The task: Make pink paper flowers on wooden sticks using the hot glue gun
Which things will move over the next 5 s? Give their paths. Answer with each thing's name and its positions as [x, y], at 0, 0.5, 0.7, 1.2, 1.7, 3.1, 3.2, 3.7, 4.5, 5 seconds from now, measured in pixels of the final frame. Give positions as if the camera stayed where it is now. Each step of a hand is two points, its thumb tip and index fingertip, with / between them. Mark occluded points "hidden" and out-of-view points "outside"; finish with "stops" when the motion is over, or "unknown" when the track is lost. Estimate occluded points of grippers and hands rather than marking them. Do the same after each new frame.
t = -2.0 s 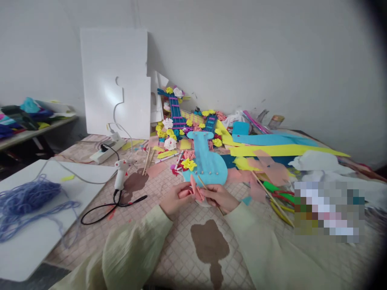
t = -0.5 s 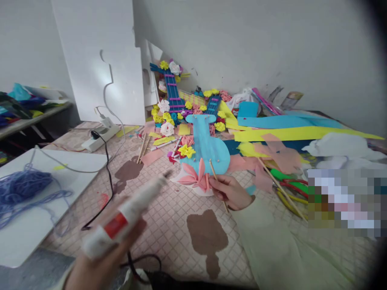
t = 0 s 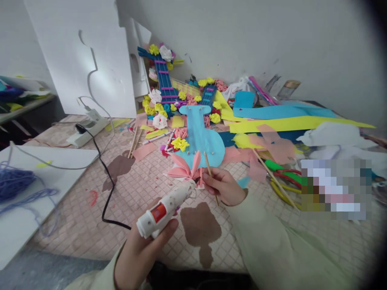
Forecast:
white hot glue gun: [167, 208] [167, 208] [167, 208] [166, 210] [167, 213] [105, 150] [104, 150] [106, 154] stops
right hand: [202, 175]/[200, 176] [204, 176]/[200, 175] [204, 176]/[199, 176] [202, 177]/[199, 179] [202, 177]/[200, 180] [204, 174]/[204, 180] [204, 174]/[205, 180] [203, 177]/[204, 183] [203, 174]/[203, 175] [200, 179]/[202, 180]

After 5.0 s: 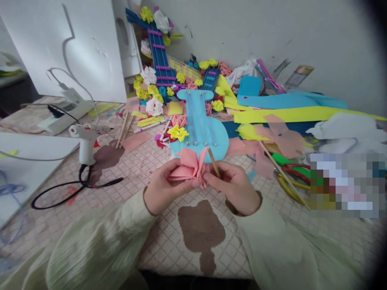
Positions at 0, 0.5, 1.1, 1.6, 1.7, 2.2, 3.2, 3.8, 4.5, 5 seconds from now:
pink paper flower: [192, 167] [192, 167] [191, 171] [185, 177] [185, 175] [172, 158] [172, 161] [175, 163] [171, 161] [168, 157]
wooden stick: [215, 168] [215, 167] [214, 169] [209, 178] [211, 175] [205, 165] [204, 164] [201, 166] [200, 164] [206, 162]
left hand: [198, 184]/[196, 169] [198, 181]/[193, 167] [200, 188]/[193, 172] [196, 199]/[197, 168] [197, 191]/[196, 175] [181, 159]/[184, 159] [191, 166]/[192, 163] [192, 172]/[191, 165] [188, 164]/[191, 166] [182, 157]/[184, 158]
right hand: [203, 175]/[206, 176] [204, 172]/[204, 175] [204, 174]/[204, 177] [200, 182]/[202, 185] [205, 177]/[202, 180] [212, 168]/[207, 171] [213, 168]/[206, 167] [210, 169]/[204, 170] [212, 168]/[206, 167] [215, 166]/[209, 165]

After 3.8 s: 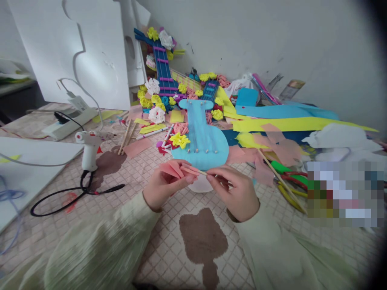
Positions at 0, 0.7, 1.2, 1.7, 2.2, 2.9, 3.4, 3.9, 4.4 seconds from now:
pink paper flower: [178, 170] [174, 168] [172, 164] [173, 164] [174, 164] [175, 166] [174, 167] [180, 170] [179, 170]
left hand: [195, 178]/[194, 172] [191, 171]/[194, 173] [186, 164]/[187, 165] [188, 166]/[189, 168] [187, 164]/[187, 167] [189, 170]/[189, 166] [188, 170]/[189, 169] [196, 183]/[196, 175] [196, 179]/[199, 177]

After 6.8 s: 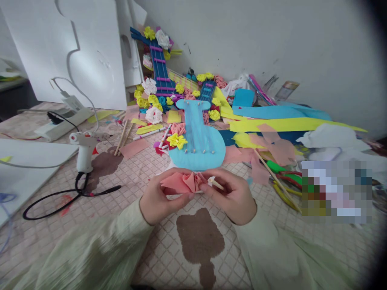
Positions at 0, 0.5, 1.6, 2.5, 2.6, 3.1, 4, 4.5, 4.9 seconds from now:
pink paper flower: [184, 183] [188, 175] [198, 173] [190, 166] [190, 166] [186, 168] stops
wooden stick: [216, 184] [222, 181] [220, 196] [205, 174] [205, 174] [203, 175] [203, 174] [202, 175] [201, 178]
left hand: [193, 195]/[193, 177] [187, 187]/[188, 165] [197, 192]/[196, 168] [178, 166]/[187, 161] [178, 167]/[187, 162] [179, 169]/[184, 160] [181, 171]/[187, 162] [182, 177]/[187, 161] [181, 176]/[186, 160]
right hand: [204, 185]/[201, 179] [206, 184]/[203, 183] [204, 181]/[204, 186] [213, 179]/[210, 179] [213, 179]/[210, 179] [214, 178]/[212, 179] [216, 176]/[208, 177] [215, 177]/[206, 178] [212, 180]/[203, 178]

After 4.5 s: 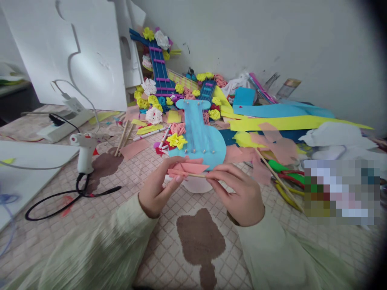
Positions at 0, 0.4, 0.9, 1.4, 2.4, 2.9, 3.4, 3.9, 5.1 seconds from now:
pink paper flower: [186, 170] [186, 170] [186, 170] [186, 170] [180, 159] [208, 159] [266, 139] [279, 133] [248, 145]
wooden stick: [201, 176] [201, 178] [201, 179] [202, 180] [225, 173] [240, 173] [271, 162] [277, 165] [259, 173]
left hand: [181, 178]/[186, 161] [180, 177]/[185, 160] [181, 179]/[186, 161] [181, 182]/[185, 161] [178, 177]/[175, 155] [186, 181]/[189, 170] [165, 181]/[172, 178] unknown
right hand: [214, 177]/[206, 178] [212, 181]/[202, 178] [210, 182]/[203, 180] [206, 184]/[204, 183] [210, 178]/[210, 172] [223, 161]/[218, 162] [264, 144]/[263, 150] [272, 144]/[273, 154] [251, 151]/[253, 158]

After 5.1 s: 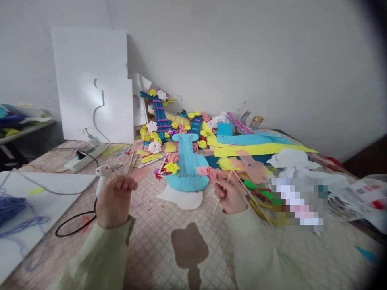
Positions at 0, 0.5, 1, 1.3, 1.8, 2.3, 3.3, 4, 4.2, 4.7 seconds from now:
pink paper flower: [207, 173] [184, 200] [183, 214] stops
wooden stick: [223, 190] [210, 194] [199, 185] [198, 183] [203, 179] [232, 169] [173, 195] [220, 164] [243, 155] hidden
left hand: [123, 173]/[122, 189] [149, 189]/[149, 181] [168, 214]/[179, 195] [174, 226]/[185, 201] [128, 186]/[158, 175] [129, 184]/[158, 172] [163, 188]/[183, 196] [155, 189]/[182, 191] [148, 188]/[176, 187] [180, 212]/[182, 197]
right hand: [217, 175]/[220, 180] [196, 197]/[195, 196] [188, 193]/[186, 189] [183, 190]/[182, 191] [187, 185]/[188, 187] [217, 169]/[217, 172] [163, 201]/[161, 198] [212, 163]/[213, 169] [235, 162]/[238, 165] [219, 195]/[217, 196]

